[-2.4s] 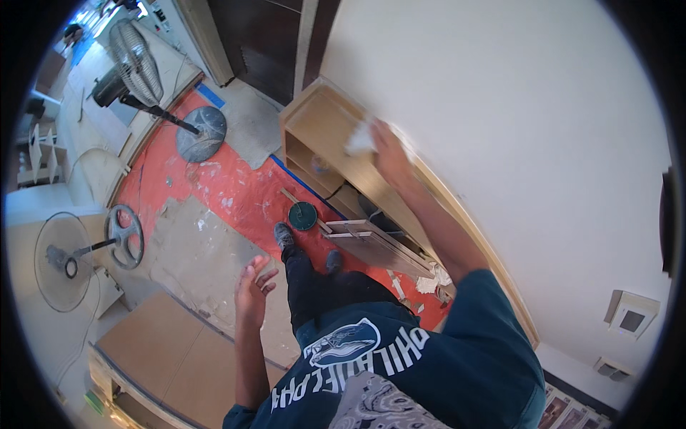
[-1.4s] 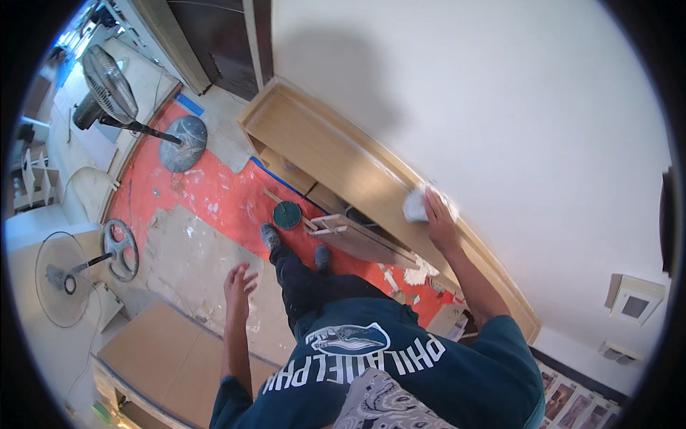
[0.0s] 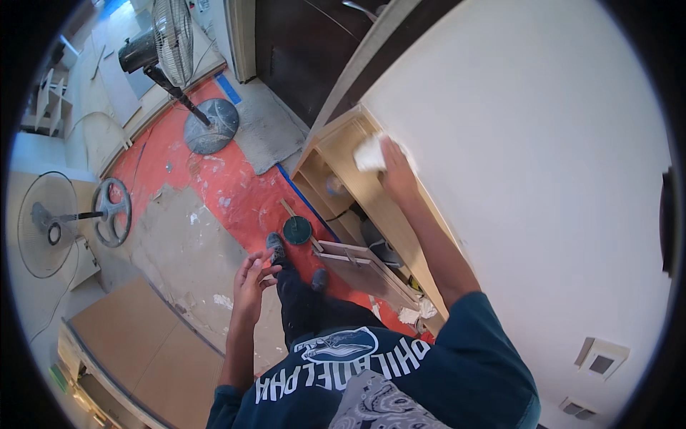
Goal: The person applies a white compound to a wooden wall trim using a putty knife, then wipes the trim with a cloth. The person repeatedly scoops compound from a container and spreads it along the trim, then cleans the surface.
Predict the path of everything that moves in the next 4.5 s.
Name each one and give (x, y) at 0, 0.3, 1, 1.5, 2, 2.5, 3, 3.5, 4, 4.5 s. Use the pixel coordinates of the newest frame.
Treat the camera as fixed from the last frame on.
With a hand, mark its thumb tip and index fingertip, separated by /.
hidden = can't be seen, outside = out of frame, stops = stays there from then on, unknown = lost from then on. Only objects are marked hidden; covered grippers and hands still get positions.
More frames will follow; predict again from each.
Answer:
white cloth: (373, 153) (432, 269) (411, 284) (447, 262) (382, 164) (393, 185) (306, 155) (352, 233) (348, 200) (361, 133)
left hand: (255, 260)/(264, 254) (342, 290)/(344, 276) (406, 292)/(407, 274) (290, 310)/(285, 297) (281, 306)/(280, 296) (264, 293)/(271, 286) (247, 240)/(247, 227) (331, 211)/(349, 213) (274, 221)/(285, 226) (188, 156)/(198, 162)
right hand: (390, 163)/(385, 138) (437, 264)/(436, 251) (412, 303)/(417, 276) (448, 272)/(454, 252) (399, 186)/(396, 162) (404, 197)/(410, 174) (319, 157)/(313, 137) (365, 198)/(347, 184) (361, 188)/(371, 177) (357, 132)/(371, 138)

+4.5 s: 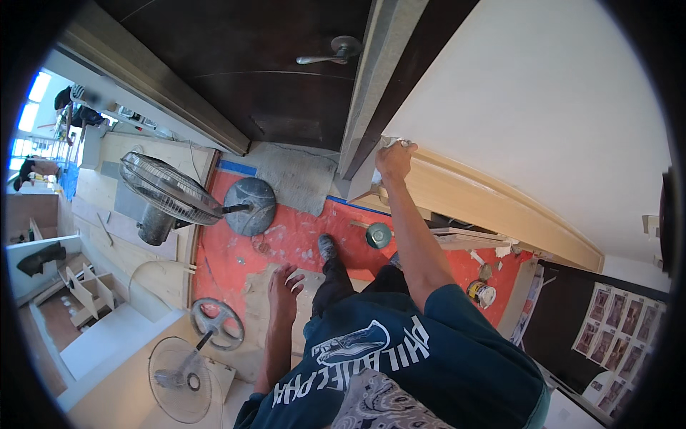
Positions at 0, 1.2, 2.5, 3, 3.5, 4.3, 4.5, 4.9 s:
white cloth: (388, 150) (378, 174) (403, 169) (387, 167) (387, 162) (392, 156) (386, 158) (366, 220)
left hand: (280, 270)/(289, 265) (295, 254)/(301, 249) (305, 256)/(309, 256) (299, 261)/(303, 262) (295, 256)/(300, 255) (279, 257)/(286, 257) (280, 258)/(287, 258) (343, 224)/(343, 214)
right hand: (385, 153)/(397, 148) (383, 175)/(373, 168) (407, 152)/(410, 148) (390, 149)/(389, 144) (389, 150)/(384, 140) (396, 149)/(399, 142) (388, 148)/(388, 143) (367, 209)/(368, 197)

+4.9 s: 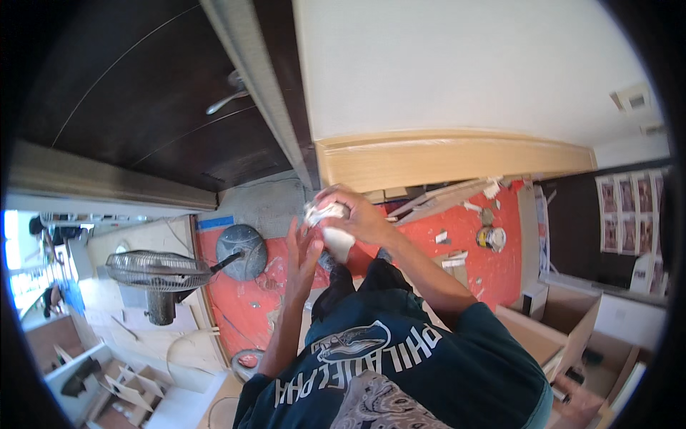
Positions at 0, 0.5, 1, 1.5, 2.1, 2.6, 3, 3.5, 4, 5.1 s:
white cloth: (331, 227) (393, 239) (479, 152) (394, 156) (346, 161) (401, 154) (368, 157) (334, 211) (419, 195) (328, 166)
left hand: (312, 240)/(310, 230) (376, 219)/(394, 217) (309, 240)/(309, 234) (314, 162)/(295, 164) (318, 160)/(302, 159) (319, 156)/(308, 156) (310, 153)/(296, 156) (304, 156)/(294, 159) (400, 187)/(389, 180) (305, 267)/(293, 256)
right hand: (328, 217)/(323, 205) (394, 230)/(388, 209) (477, 157)/(480, 146) (401, 166)/(395, 152) (368, 174)/(352, 161) (415, 166)/(402, 153) (376, 171)/(365, 156) (351, 215)/(339, 207) (432, 180)/(412, 177) (324, 151)/(326, 153)

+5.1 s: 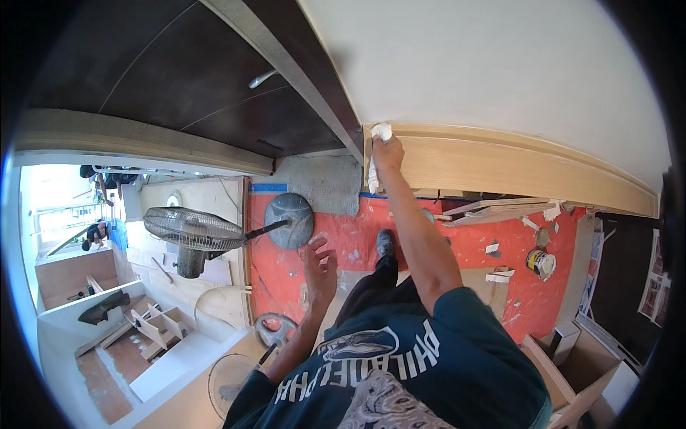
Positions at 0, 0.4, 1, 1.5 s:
white cloth: (377, 153) (416, 192) (387, 157) (378, 159)
left hand: (332, 254)/(323, 241) (356, 211)/(346, 197) (326, 245)/(314, 233) (306, 241)/(295, 232)
right hand: (374, 137)/(377, 138) (421, 156)/(410, 156) (392, 135)/(391, 139) (381, 134)/(381, 134)

